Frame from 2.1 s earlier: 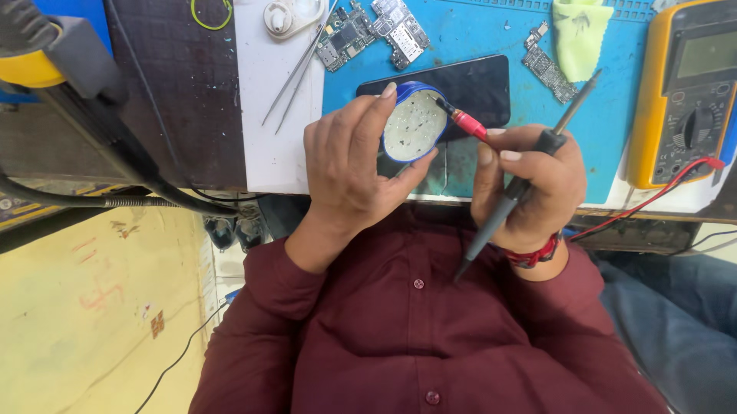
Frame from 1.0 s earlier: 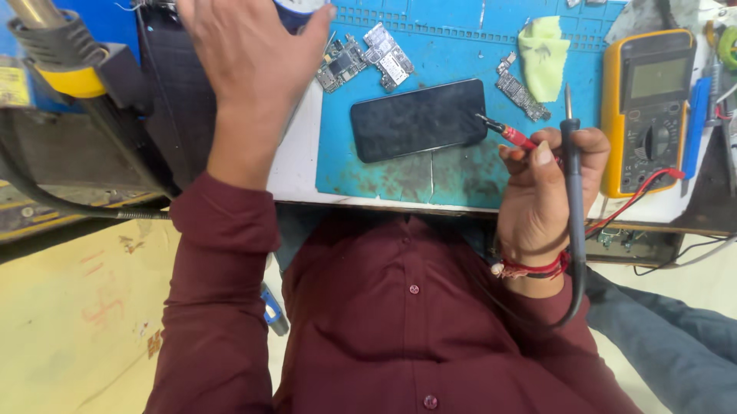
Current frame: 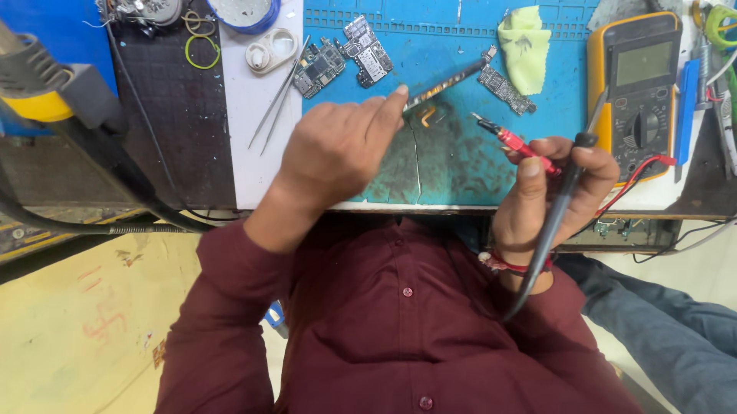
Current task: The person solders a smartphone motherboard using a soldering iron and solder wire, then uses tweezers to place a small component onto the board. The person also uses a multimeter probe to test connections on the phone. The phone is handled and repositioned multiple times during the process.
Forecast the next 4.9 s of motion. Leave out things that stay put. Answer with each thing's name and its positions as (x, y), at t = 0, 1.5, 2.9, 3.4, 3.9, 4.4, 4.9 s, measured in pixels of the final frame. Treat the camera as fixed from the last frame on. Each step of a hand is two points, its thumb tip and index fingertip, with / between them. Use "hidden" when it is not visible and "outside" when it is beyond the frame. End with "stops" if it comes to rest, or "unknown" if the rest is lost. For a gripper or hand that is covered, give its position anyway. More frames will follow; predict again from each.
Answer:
red precision screwdriver: (518, 146) (460, 140) (531, 35) stops
grey soldering iron: (567, 190) (493, 184) (536, 172) (505, 180) (496, 175) stops
black smartphone: (426, 94) (396, 89) (403, 90) (404, 80) (399, 75) stops
left hand: (394, 122)/(398, 90) (384, 125)/(378, 94) (384, 132)/(398, 115) stops
right hand: (530, 163)/(573, 156) (461, 148)/(490, 157) (506, 161)/(516, 131) (474, 158)/(475, 144) (463, 152)/(465, 138) stops

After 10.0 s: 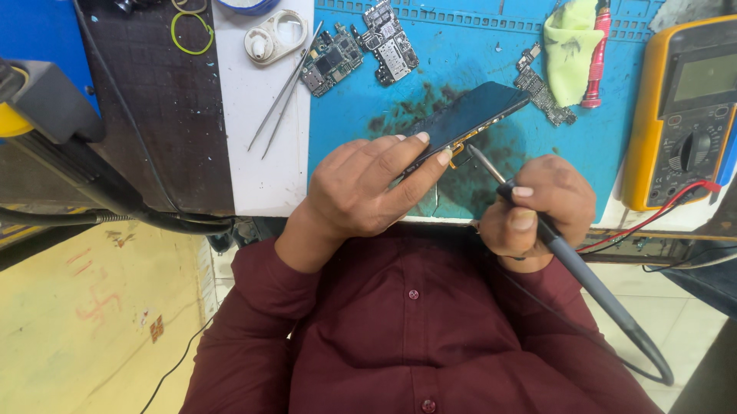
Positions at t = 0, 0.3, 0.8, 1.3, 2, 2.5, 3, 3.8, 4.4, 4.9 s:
grey soldering iron: (550, 236) (590, 219) (604, 281) (539, 285) (530, 264) (538, 248) (566, 241) (542, 230) stops
black smartphone: (459, 124) (458, 131) (463, 141) (471, 146) (471, 132) (478, 134) (475, 133) (473, 126) stops
left hand: (430, 165)/(446, 148) (424, 164)/(446, 153) (419, 167)/(445, 161) (433, 166)/(440, 159) (434, 154)/(448, 137) (445, 154)/(460, 140) (445, 157)/(461, 145) (446, 155)/(457, 144) stops
right hand: (520, 207)/(524, 187) (581, 205)/(587, 176) (593, 253)/(599, 236) (508, 253)/(516, 242) (505, 240)/(524, 230) (518, 214)/(548, 219) (530, 233)/(545, 199) (513, 201)/(518, 188) stops

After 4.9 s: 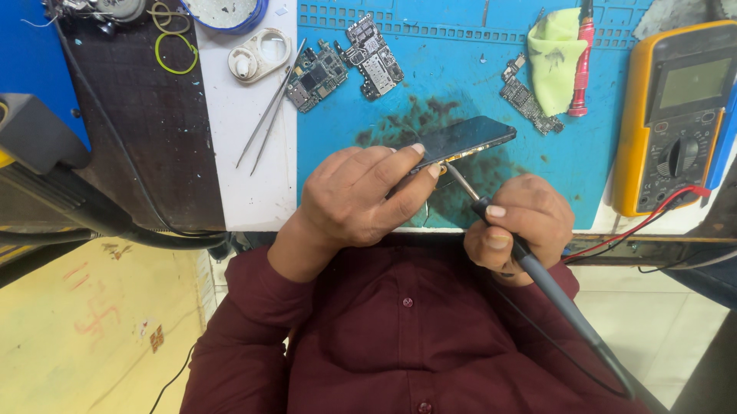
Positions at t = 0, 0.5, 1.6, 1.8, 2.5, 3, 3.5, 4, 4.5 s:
grey soldering iron: (522, 251) (523, 256) (517, 255) (516, 255) (562, 242) (547, 277) (489, 289) (555, 263) (574, 265)
black smartphone: (448, 147) (448, 148) (448, 149) (448, 148) (448, 153) (442, 171) (437, 177) stops
left hand: (421, 175)/(433, 165) (419, 178)/(433, 167) (422, 178)/(433, 168) (423, 179)/(432, 168) (425, 177)/(431, 170) (416, 192)/(430, 185) (409, 197)/(426, 190) stops
right hand: (493, 223)/(499, 209) (493, 223)/(500, 212) (485, 224)/(494, 211) (484, 222)/(494, 209) (543, 226)/(551, 198) (522, 241)/(546, 232) (483, 270)/(467, 254) (525, 231)/(524, 223) (540, 228)/(533, 229)

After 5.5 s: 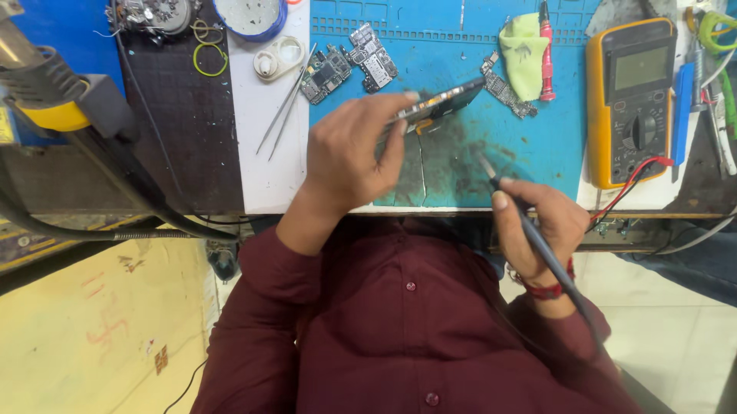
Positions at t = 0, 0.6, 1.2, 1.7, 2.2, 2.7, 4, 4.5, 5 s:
grey soldering iron: (527, 224) (494, 203) (492, 203) (497, 197) (496, 196) (499, 197) hidden hidden (597, 48)
black smartphone: (426, 108) (407, 98) (416, 101) (448, 120) (448, 122) (448, 116) (446, 135) (440, 134) (444, 144)
left hand: (400, 119)/(407, 96) (360, 84)/(361, 44) (399, 120)/(390, 71) (420, 144)/(431, 126) (424, 147)/(444, 131) (418, 138)/(460, 109) (425, 165)/(422, 157) (414, 164)/(420, 147) (421, 174)/(438, 155)
right hand: (501, 193)/(508, 183) (475, 174)/(479, 167) (472, 175)/(477, 166) (476, 175)/(487, 161) stops

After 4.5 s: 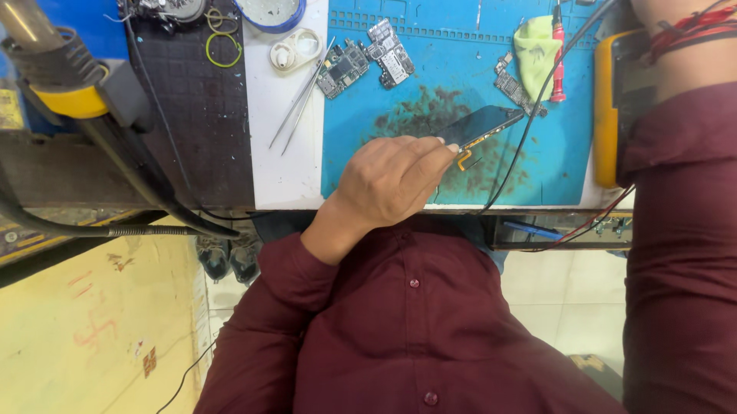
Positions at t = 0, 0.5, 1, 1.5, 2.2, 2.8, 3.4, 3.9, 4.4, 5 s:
grey soldering iron: hidden (622, 57) (600, 74) (644, 142) (543, 184) (541, 186) (533, 187) (523, 198) stops
white spool of solder wire: hidden hidden (529, 47) (576, 120) (485, 160) (476, 169) (475, 173) (471, 163) (468, 168) (461, 170)
thin roll of tape: hidden (492, 19) (450, 56) hidden hidden hidden hidden hidden hidden hidden
left hand: (442, 163)/(452, 146) (448, 172)/(467, 154) (463, 118)/(445, 57) (518, 33)/outside (487, 177)/(496, 135) (483, 191)/(478, 142) (471, 185)/(478, 146) (463, 181)/(462, 139) (464, 189)/(461, 143) (452, 175)/(469, 152)

